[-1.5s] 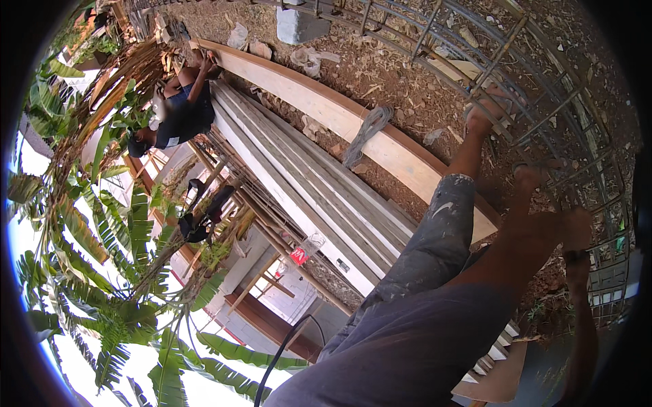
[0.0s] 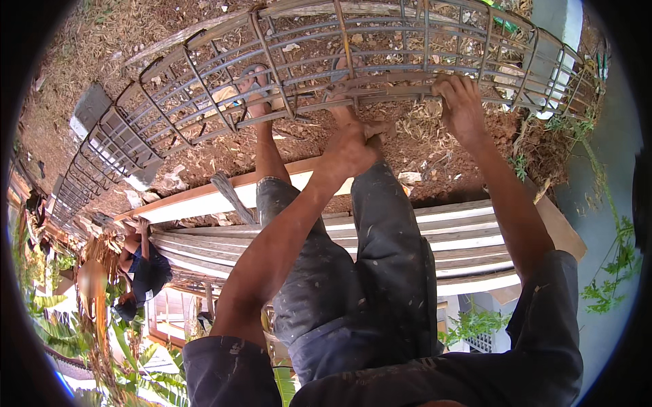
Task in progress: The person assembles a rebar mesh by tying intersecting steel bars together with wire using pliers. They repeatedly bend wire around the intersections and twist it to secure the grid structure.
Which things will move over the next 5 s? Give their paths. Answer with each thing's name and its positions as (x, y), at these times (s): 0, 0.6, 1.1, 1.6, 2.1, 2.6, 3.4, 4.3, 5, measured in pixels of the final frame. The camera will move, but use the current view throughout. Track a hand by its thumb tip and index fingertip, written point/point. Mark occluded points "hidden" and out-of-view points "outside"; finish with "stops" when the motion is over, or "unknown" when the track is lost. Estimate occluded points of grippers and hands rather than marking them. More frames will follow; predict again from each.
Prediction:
rusty steel pliers: (385, 79) (371, 72) (361, 74) stops
thin tie wire: hidden hidden hidden hidden hidden (288, 62) (276, 61) (346, 49) (335, 27)
left hand: (378, 138)/(386, 124) (389, 141)/(397, 128) (391, 152)/(392, 148) (281, 69)/(258, 48) (291, 61)/(273, 51) (284, 56)/(275, 48) (273, 59)/(256, 42) (347, 46)/(322, 31) (336, 16)/(312, 26)
right hand: (445, 100)/(435, 87) (439, 80)/(444, 74) (462, 166)/(464, 161) (425, 139)/(417, 148) (376, 143)/(369, 137) (331, 90)/(325, 82) (357, 80)/(362, 68) (391, 66)/(394, 67) (351, 40)/(347, 43)

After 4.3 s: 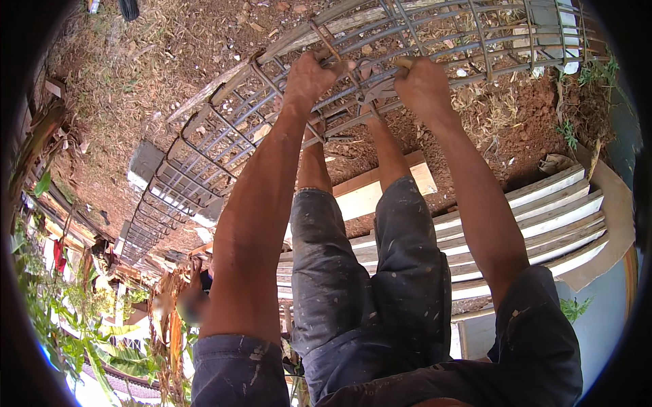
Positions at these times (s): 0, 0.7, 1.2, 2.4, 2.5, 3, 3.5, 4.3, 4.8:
thin tie wire: (351, 67) (334, 50) (338, 71) (339, 71) (339, 71) (337, 61) (338, 68) (343, 59) (358, 50)
left hand: (350, 65)/(325, 56) (328, 40)/(315, 54) (335, 73)/(334, 71) (337, 72)/(328, 55) (337, 75)/(329, 55) (333, 56)/(332, 51) (322, 63)/(326, 55) (319, 67)/(329, 53) (338, 63)/(348, 55)
right hand: (394, 71)/(399, 70) (355, 56)/(352, 60) (345, 63)/(347, 68) (341, 66)/(354, 70) (341, 65)/(354, 70) (344, 65)/(354, 66) (346, 66)/(350, 68) (347, 66)/(352, 70) (356, 60)/(361, 58)

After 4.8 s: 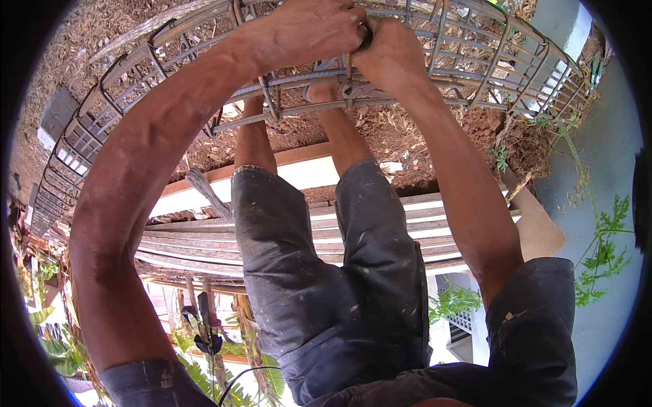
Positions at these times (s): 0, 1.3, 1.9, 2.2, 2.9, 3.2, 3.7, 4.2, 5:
rusty steel pliers: hidden (328, 95) (328, 95) (328, 95) (397, 65) (406, 34) (398, 42) (407, 22) (445, 27)
thin tie wire: (365, 33) (350, 23) (372, 49) (337, 38) (377, 61) (399, 44) (386, 44) hidden hidden
left hand: (335, 37)/(349, 32) (341, 38)/outside (349, 34)/outside (323, 34)/(322, 1) (364, 59)/(375, 54) (389, 38)/(396, 30) (387, 42)/(395, 37) (386, 11)/(406, 11) (420, 4)/(436, 10)
right hand: (358, 43)/(361, 41) (356, 26)/(349, 23) (386, 65)/(388, 69) (393, 109)/(362, 80) (450, 116)/(415, 55) (446, 65)/(424, 13) (423, 64)/(436, 56) (491, 69)/(450, 3) (496, 72)/(487, 15)

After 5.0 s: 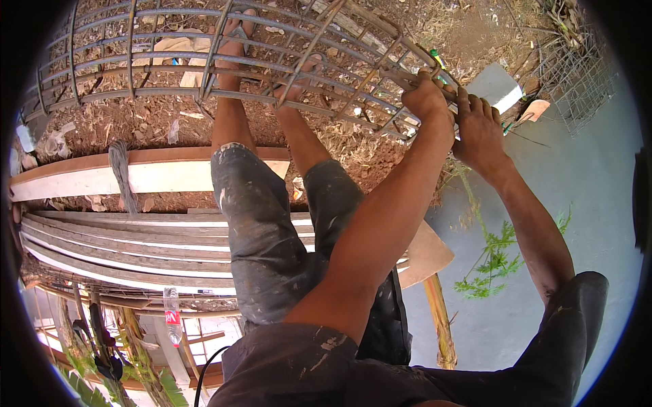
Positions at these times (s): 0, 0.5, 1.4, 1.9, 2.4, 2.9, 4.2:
rusty steel pliers: (440, 94) (423, 119) (422, 129) (386, 125) (315, 162) (383, 193) (446, 200)
thin tie wire: hidden (435, 130) (435, 191) (364, 140) (284, 155) (403, 223) hidden
left hand: (424, 69)/(432, 78) (429, 91)/(426, 95) (421, 100)/(420, 100) (383, 86)/(371, 85) (342, 52)/(336, 60) (446, 154)/(431, 165) (449, 189)/(445, 187)
right hand: (453, 126)/(464, 95) (429, 154)/(422, 156) (420, 160)/(412, 161) (374, 146)/(356, 159) (320, 195)/(306, 175) (379, 215)/(371, 218) (447, 206)/(446, 199)

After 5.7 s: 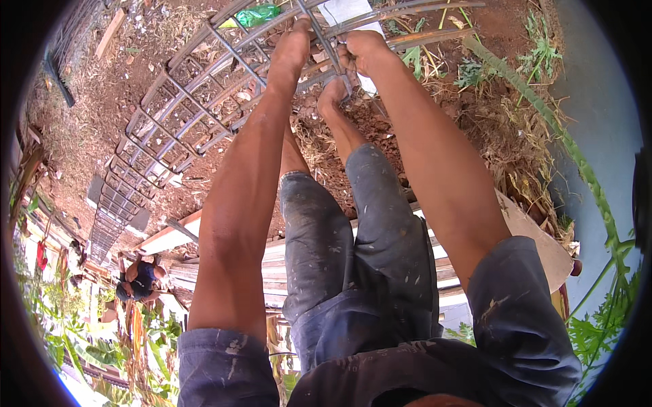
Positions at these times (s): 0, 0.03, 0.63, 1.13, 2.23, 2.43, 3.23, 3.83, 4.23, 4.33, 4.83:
thin tie wire: hidden hidden hidden (322, 42) (316, 53) (314, 61) (325, 40) (323, 41) (329, 45) (333, 43) (335, 33)
left hand: (306, 20)/(310, 37) (301, 18)/(309, 35) (325, 23)/(327, 26) (310, 28)/(307, 36) (311, 46)/(312, 53) (311, 70)/(310, 66) (325, 34)/(327, 17) (310, 33)/(300, 22) (320, 49)/(326, 41) (325, 46)/(331, 40) (330, 42)/(336, 23)
right hand: (345, 37)/(337, 38) (342, 37)/(336, 38) (345, 33)/(341, 36) (336, 33)/(330, 33) (332, 48)/(341, 53) (327, 44)/(337, 50) (333, 42)/(335, 43) (334, 42)/(338, 46) (335, 50)/(336, 52) (337, 52)/(336, 53) (352, 23)/(357, 31)

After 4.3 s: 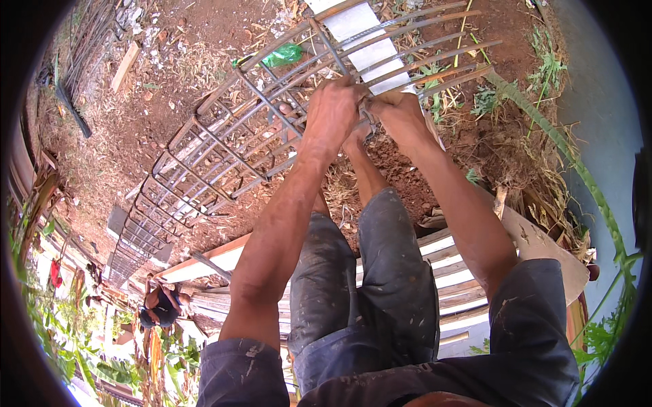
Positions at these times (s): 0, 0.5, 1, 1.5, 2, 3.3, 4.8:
rusty steel pliers: (420, 140) (420, 140) (429, 130) (411, 156) (467, 145) (427, 90) (415, 101)
thin tie wire: (364, 96) (365, 86) (359, 109) (352, 141) (376, 109) (394, 104) (409, 105)
left hand: (356, 100)/(362, 93) (361, 95)/(365, 75) (345, 116)/(353, 95) (341, 153)/(346, 146) (369, 100)/(379, 99) (386, 103)/(392, 97) (423, 92)/(427, 104)
right hand: (368, 106)/(366, 105) (382, 76)/(385, 82) (424, 140)/(420, 140) (409, 128)/(416, 115) (459, 161)/(458, 163) (450, 118)/(428, 89) (448, 168)/(447, 158)

